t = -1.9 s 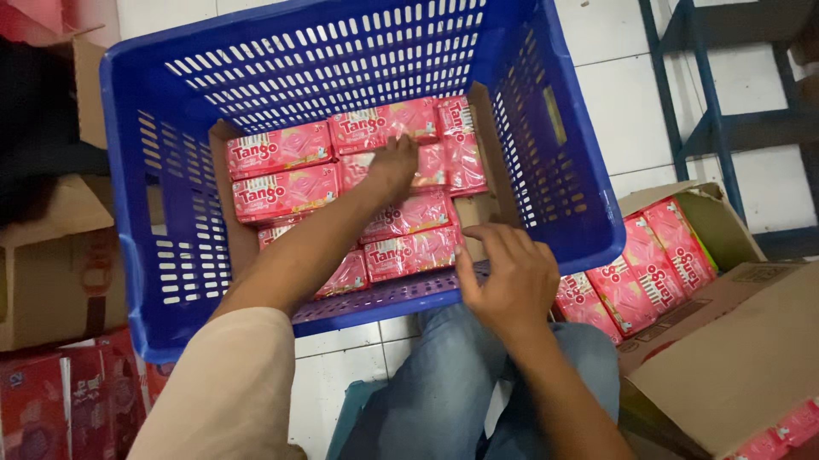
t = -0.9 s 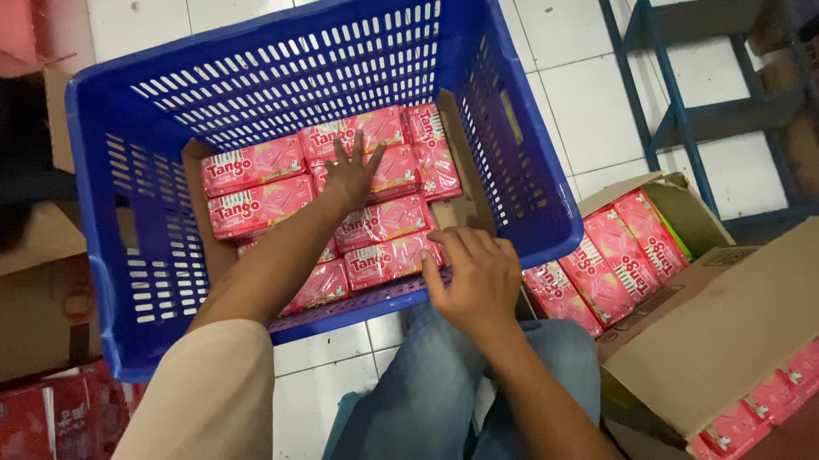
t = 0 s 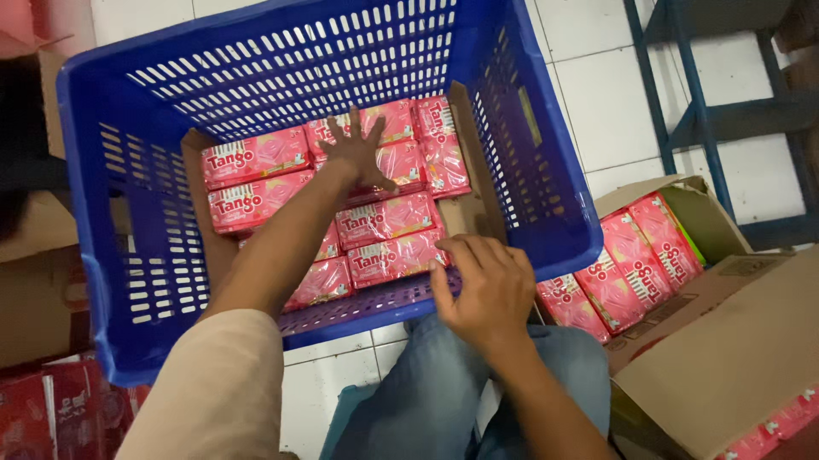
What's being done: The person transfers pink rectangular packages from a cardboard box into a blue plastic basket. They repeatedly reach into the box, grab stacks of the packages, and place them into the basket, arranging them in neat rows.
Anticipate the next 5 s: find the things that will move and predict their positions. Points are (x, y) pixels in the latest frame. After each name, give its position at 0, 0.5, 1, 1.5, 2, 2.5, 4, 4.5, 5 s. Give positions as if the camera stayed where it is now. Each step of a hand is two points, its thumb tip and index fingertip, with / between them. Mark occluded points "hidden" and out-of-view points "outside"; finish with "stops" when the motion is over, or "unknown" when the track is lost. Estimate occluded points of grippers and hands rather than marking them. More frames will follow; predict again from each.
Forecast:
stack of pink Tango wafer packs: hidden outside outside outside outside outside (282, 251) (275, 244) (284, 237)
left hand: (398, 192)/(379, 120) (466, 190)/(454, 143) outside/(813, 403) (735, 419)/(786, 367) (732, 420)/(783, 366) outside/(766, 414) (259, 256)/(264, 240) (292, 252)/(312, 227) (436, 272)/(441, 236)
right hand: (433, 265)/(436, 247) (456, 287)/(457, 280) outside (778, 330)/outside outside outside (425, 254)/(426, 226) (423, 256)/(430, 230) (572, 334)/(589, 331)

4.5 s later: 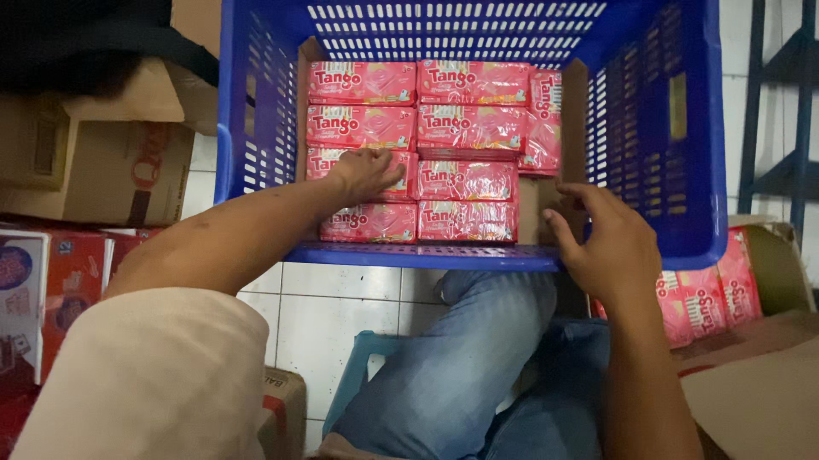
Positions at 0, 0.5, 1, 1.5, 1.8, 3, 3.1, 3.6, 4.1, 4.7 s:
stack of pink Tango wafer packs: outside outside outside outside outside (571, 179) (504, 165) (478, 185) (477, 177) (482, 176)
left hand: (373, 186)/(399, 168) (559, 235)/(572, 202) outside outside outside (537, 219)/(551, 135) (480, 198)/(499, 127) (468, 189)/(478, 163) (459, 190)/(481, 162) (428, 183)/(463, 170)
right hand: (548, 216)/(561, 193) (698, 327)/(720, 328) outside (797, 435)/outside (818, 452)/outside (630, 285)/(749, 261) (594, 266)/(667, 240) (592, 226)/(641, 224) (597, 226)/(650, 220) (602, 227)/(650, 219)

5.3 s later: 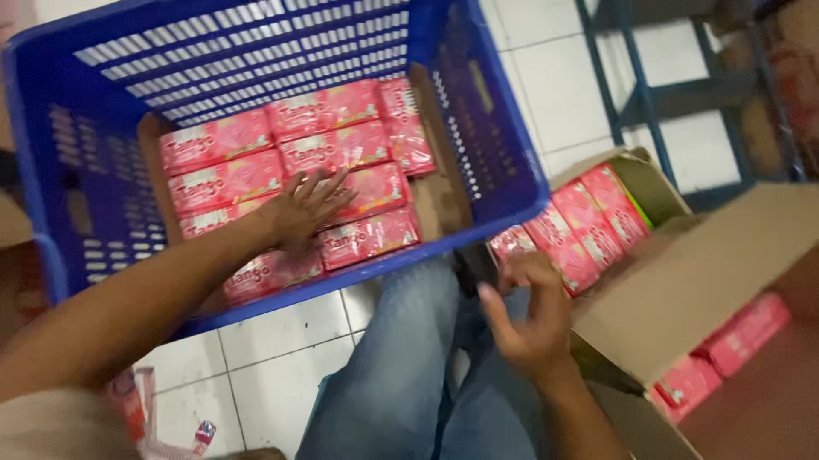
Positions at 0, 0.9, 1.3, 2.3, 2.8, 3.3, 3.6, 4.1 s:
stack of pink Tango wafer packs: hidden (664, 348) (680, 340) (470, 252) (235, 243) (242, 273) (243, 270) (251, 269)
left hand: (317, 247)/(352, 193) (666, 387)/(690, 321) (672, 384)/(689, 318) (451, 276)/(477, 165) (226, 286)/(214, 221) (236, 307)/(230, 244) (227, 296)/(238, 238) (246, 262)/(283, 230)
right hand: (483, 284)/(507, 276) (642, 350)/(659, 320) (666, 350)/(687, 312) (451, 281)/(527, 103) (386, 237)/(401, 184) (383, 229)/(393, 190) stops

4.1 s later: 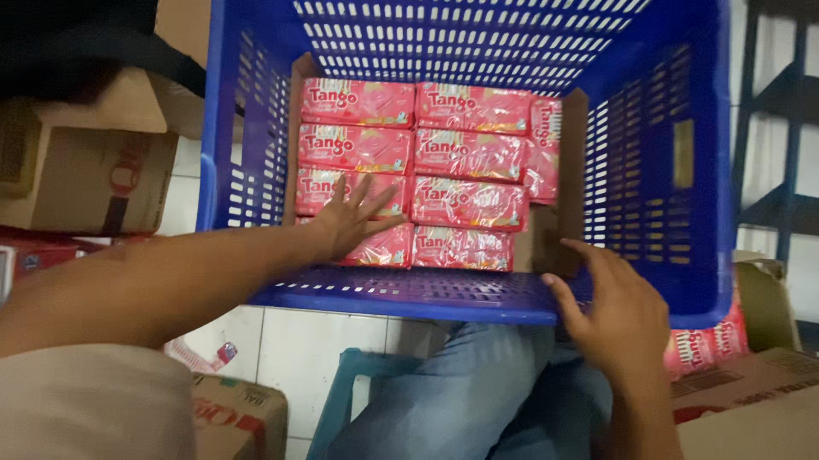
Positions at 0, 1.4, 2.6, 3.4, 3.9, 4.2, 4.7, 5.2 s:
stack of pink Tango wafer packs: hidden hidden outside outside (795, 397) (530, 224) (471, 253) (476, 237)
left hand: (361, 233)/(407, 216) outside outside outside (701, 396)/(803, 346) (507, 256)/(520, 186) (465, 253)/(467, 227) (469, 234)/(488, 218)
right hand: (549, 279)/(566, 242) outside outside outside (706, 401)/outside (705, 309)/outside (669, 280)/(701, 254) (666, 266)/(685, 242)

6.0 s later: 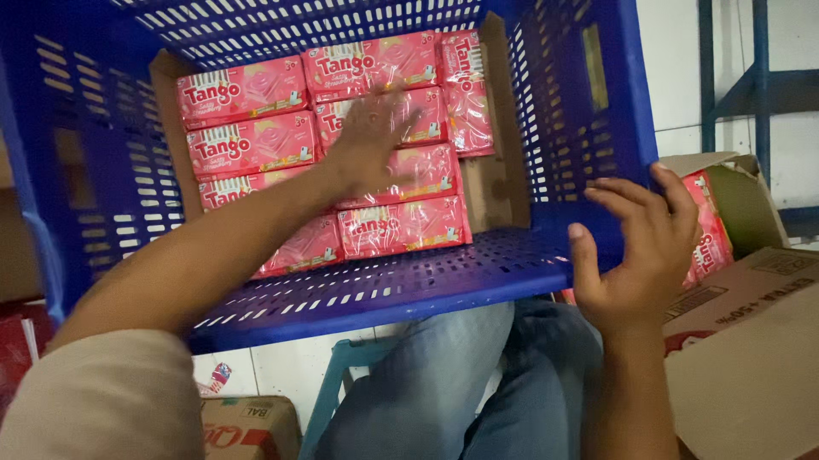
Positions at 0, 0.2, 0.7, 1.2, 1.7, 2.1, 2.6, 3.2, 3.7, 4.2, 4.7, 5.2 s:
left hand: (422, 177)/(424, 105) (409, 113)/(388, 41) (394, 136)/(389, 38) (298, 73)/(271, 67) (342, 52)/(315, 30) (415, 84)/(398, 44) (491, 84)/(477, 34) (493, 134)/(495, 96) (475, 131)/(487, 100) (499, 145)/(495, 88) (456, 333)/(457, 290) (434, 298)/(435, 269)
right hand: (578, 224)/(593, 191) (582, 221)/(593, 194) (579, 218)/(589, 189) (576, 220)/(585, 191) (571, 219)/(580, 193) (567, 212)/(573, 189) (577, 215)/(571, 197) (583, 214)/(577, 195) (586, 212)/(579, 196) (596, 218)/(586, 199) (600, 250)/(631, 218) outside

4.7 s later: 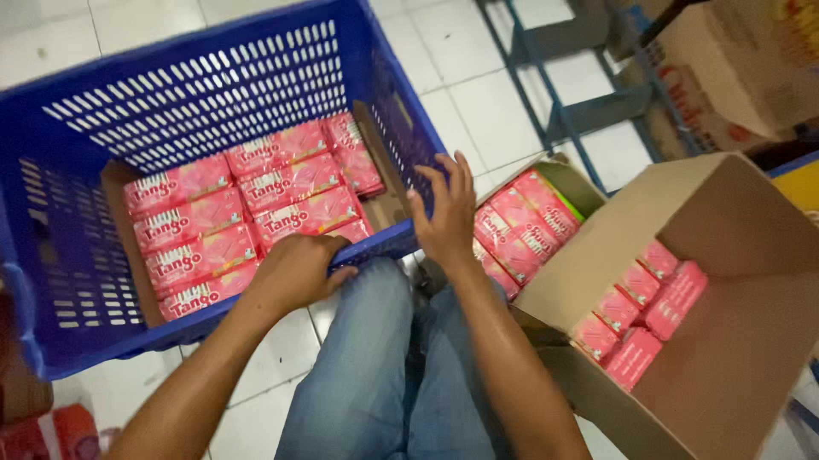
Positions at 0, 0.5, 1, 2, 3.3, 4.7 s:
left hand: (349, 274)/(346, 250) (335, 264)/(333, 248) (475, 331)/(479, 294) (614, 352)/(619, 312) stops
right hand: (412, 192)/(418, 169) (539, 351)/(584, 325) (603, 402)/(598, 384) (593, 359)/(590, 349) (615, 371)/(614, 361) (633, 378)/(636, 380)

